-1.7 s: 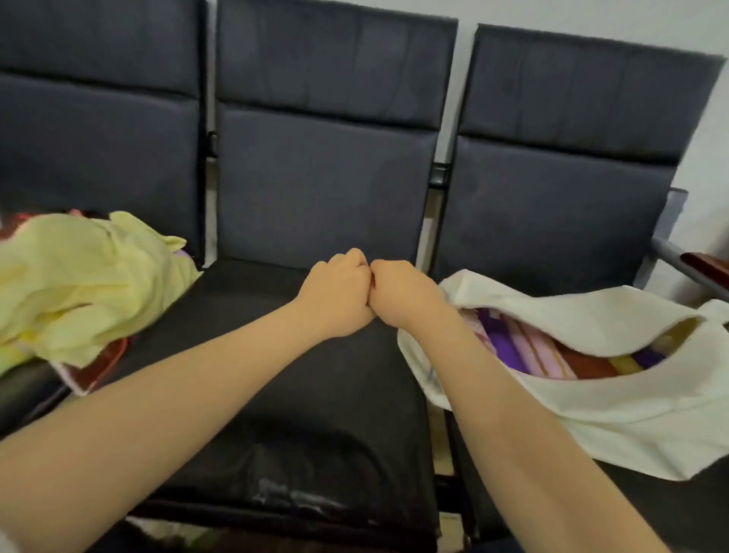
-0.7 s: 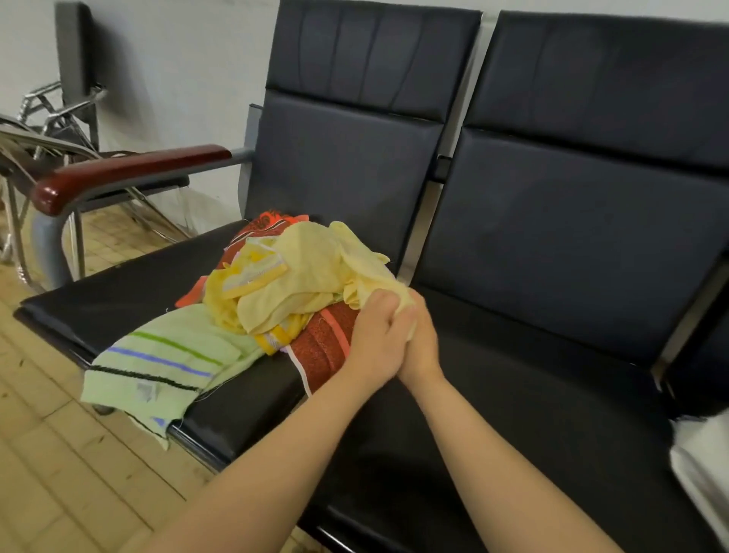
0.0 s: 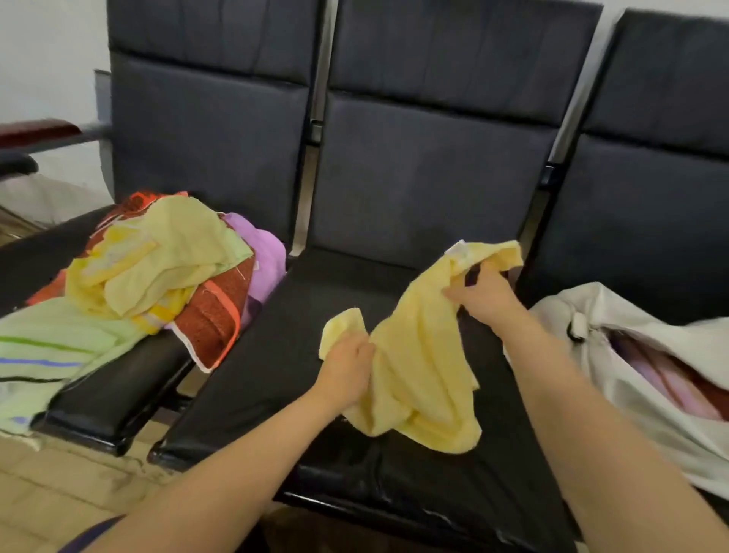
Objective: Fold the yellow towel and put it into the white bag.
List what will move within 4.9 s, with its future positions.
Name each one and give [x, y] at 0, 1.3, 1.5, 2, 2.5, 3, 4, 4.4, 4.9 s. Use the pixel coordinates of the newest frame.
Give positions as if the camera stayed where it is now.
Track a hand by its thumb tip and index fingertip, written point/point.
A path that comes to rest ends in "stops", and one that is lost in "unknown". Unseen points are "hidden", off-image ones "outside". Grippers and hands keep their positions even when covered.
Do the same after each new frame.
pale yellow towel: [419, 359] [447, 377] [448, 369] [458, 394] [448, 291] [449, 293] [458, 271] [446, 258] [449, 256]
left hand: [370, 344]/[377, 362] [345, 326]/[342, 331] [330, 301]/[334, 310] [375, 349]/[362, 344] [322, 180]/[319, 185] [292, 115]/[287, 117] [305, 137]/[315, 122] [296, 137]/[307, 107] [270, 92]/[274, 80]
right hand: [442, 283]/[468, 264] [531, 319]/[516, 317] [532, 323]/[513, 316] [498, 343]/[513, 364] [647, 176]/[632, 174] [633, 138]/[622, 150] [679, 105]/[669, 69] [664, 125]/[654, 84] [651, 106]/[649, 94]

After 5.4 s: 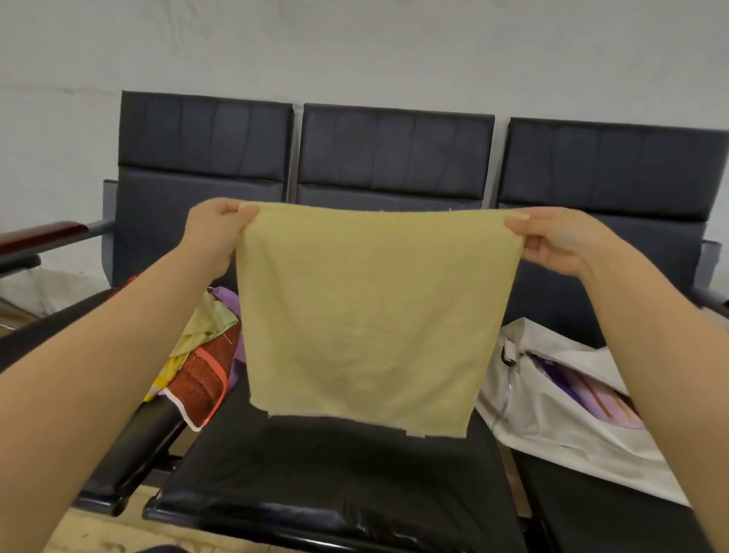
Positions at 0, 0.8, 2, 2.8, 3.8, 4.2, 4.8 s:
pale yellow towel: [370, 314] [368, 310] [391, 332] [393, 257] [377, 438] [376, 433] [375, 445]
left hand: [251, 207]/[251, 206] [255, 224]/[265, 224] [323, 209]/[330, 208] [347, 205]/[350, 200] [321, 457]/[311, 449] [337, 491]/[343, 462] [334, 448]/[323, 435]
right hand: [505, 225]/[496, 215] [488, 245]/[487, 243] [429, 202]/[428, 187] [454, 218]/[453, 214] [418, 474]/[424, 469] [405, 514]/[400, 486] [412, 465]/[423, 451]

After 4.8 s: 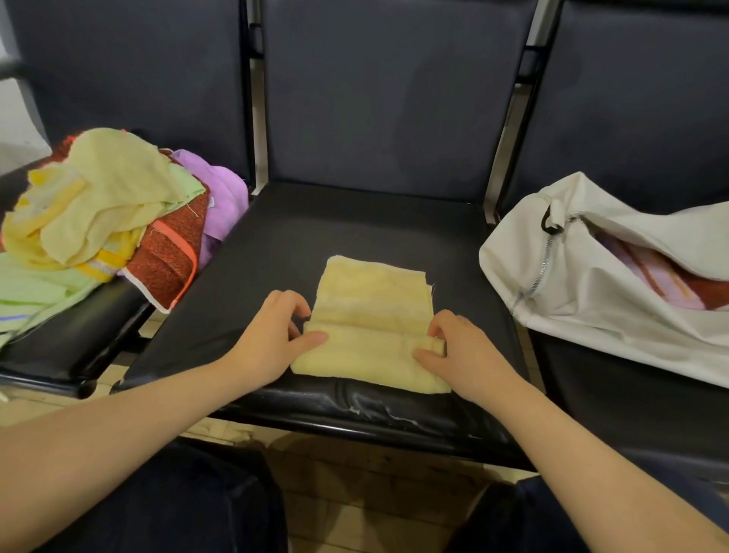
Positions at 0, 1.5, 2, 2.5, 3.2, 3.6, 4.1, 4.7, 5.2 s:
pale yellow towel: [371, 327] [372, 342] [383, 350] [385, 369] [623, 247] outside [676, 250] [610, 275] [642, 270]
white zippered bag: [617, 276] [617, 276] [617, 276] [617, 276] [617, 276] [701, 300] [694, 290] [677, 298] [662, 293]
left hand: [324, 331]/[310, 318] [321, 320]/[319, 325] [349, 348]/[361, 308] [357, 364]/[395, 343] [554, 241]/[569, 207] [625, 235]/[613, 230] [624, 173]/[648, 163] [618, 189]/[639, 181] [608, 198]/[644, 176]
right hand: [414, 348]/[428, 334] [423, 337]/[424, 325] [414, 332]/[401, 336] [400, 339]/[391, 351] [650, 195]/[629, 201] outside [686, 217]/[665, 192] [613, 245]/[602, 230] [616, 221]/[606, 215]

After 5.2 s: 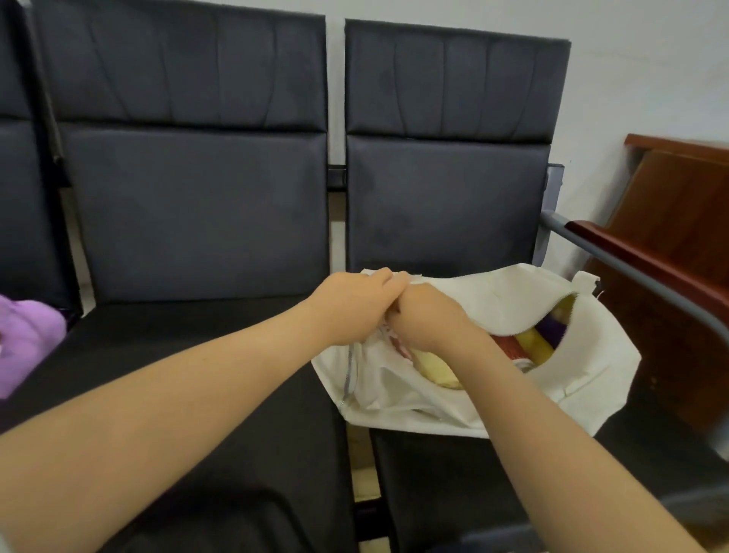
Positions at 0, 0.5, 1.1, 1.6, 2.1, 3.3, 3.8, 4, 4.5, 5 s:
pale yellow towel: outside outside outside outside outside [85, 429] [57, 423] [11, 399] [39, 318] [9, 391]
left hand: [377, 300]/[400, 278] [153, 339]/[160, 315] outside outside outside [165, 447]/[175, 436] outside/[8, 310] outside outside outside
right hand: [395, 315]/[393, 307] [156, 334]/[166, 321] outside outside outside/[100, 86] [218, 300]/[189, 296] [225, 287]/[247, 280] [244, 218]/[281, 221] [301, 137]/[304, 121] [281, 176]/[262, 186]

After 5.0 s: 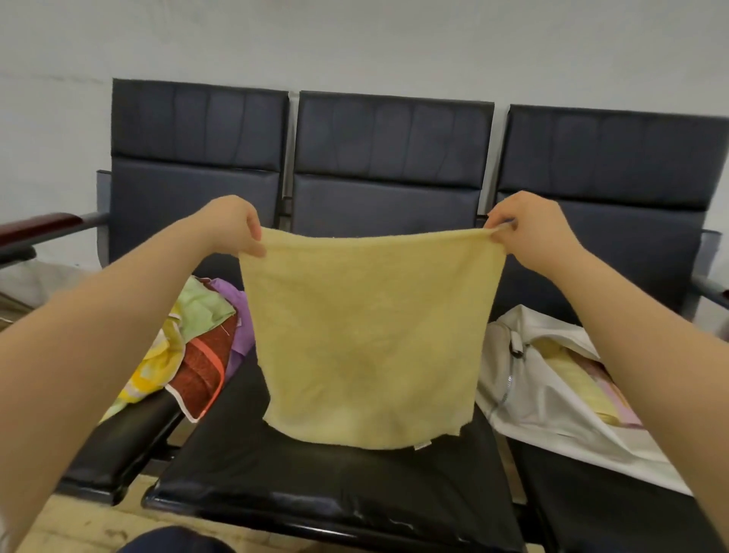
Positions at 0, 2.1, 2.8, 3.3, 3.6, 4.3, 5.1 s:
pale yellow towel: [371, 333] [380, 324] [389, 300] [396, 284] [408, 300] [387, 261] [378, 421]
left hand: [261, 252]/[257, 244] [376, 204]/[381, 198] [324, 184]/[330, 190] [358, 224]/[352, 211] [343, 189]/[342, 188] [340, 221]/[343, 220] [327, 445]/[328, 450]
right hand: [502, 227]/[486, 232] [399, 192]/[407, 204] [437, 160]/[435, 178] [455, 187]/[451, 182] [464, 168]/[456, 181] [440, 229]/[441, 225] [433, 469]/[438, 470]

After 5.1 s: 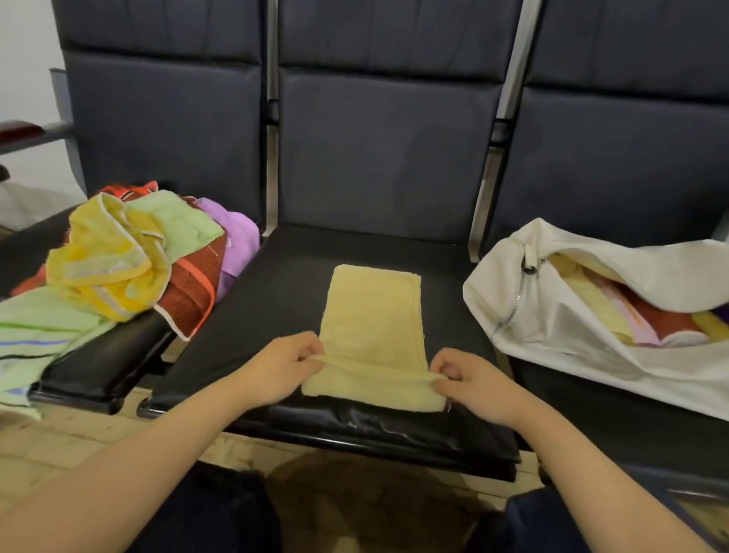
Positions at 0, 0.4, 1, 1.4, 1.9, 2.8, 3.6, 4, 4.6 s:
pale yellow towel: [374, 339] [373, 333] [374, 339] [372, 346] [375, 359] [370, 369] [394, 347] [445, 320] [718, 294]
white zippered bag: [609, 314] [609, 314] [609, 314] [609, 314] [609, 314] [609, 314] [609, 314] [609, 314] [686, 311]
left hand: [321, 362]/[321, 366] [331, 354]/[329, 336] [326, 351]/[332, 341] [340, 359]/[331, 352] [329, 351]/[323, 354] [331, 343]/[331, 355] [376, 297]/[370, 293] [443, 250]/[439, 245] [603, 268]/[592, 277]
right hand: [430, 385]/[435, 386] [411, 366]/[419, 348] [420, 360]/[418, 362] [406, 367]/[416, 349] [421, 361]/[423, 359] [409, 360]/[421, 366] [401, 350]/[400, 333] [452, 295]/[447, 298] outside/[698, 231]

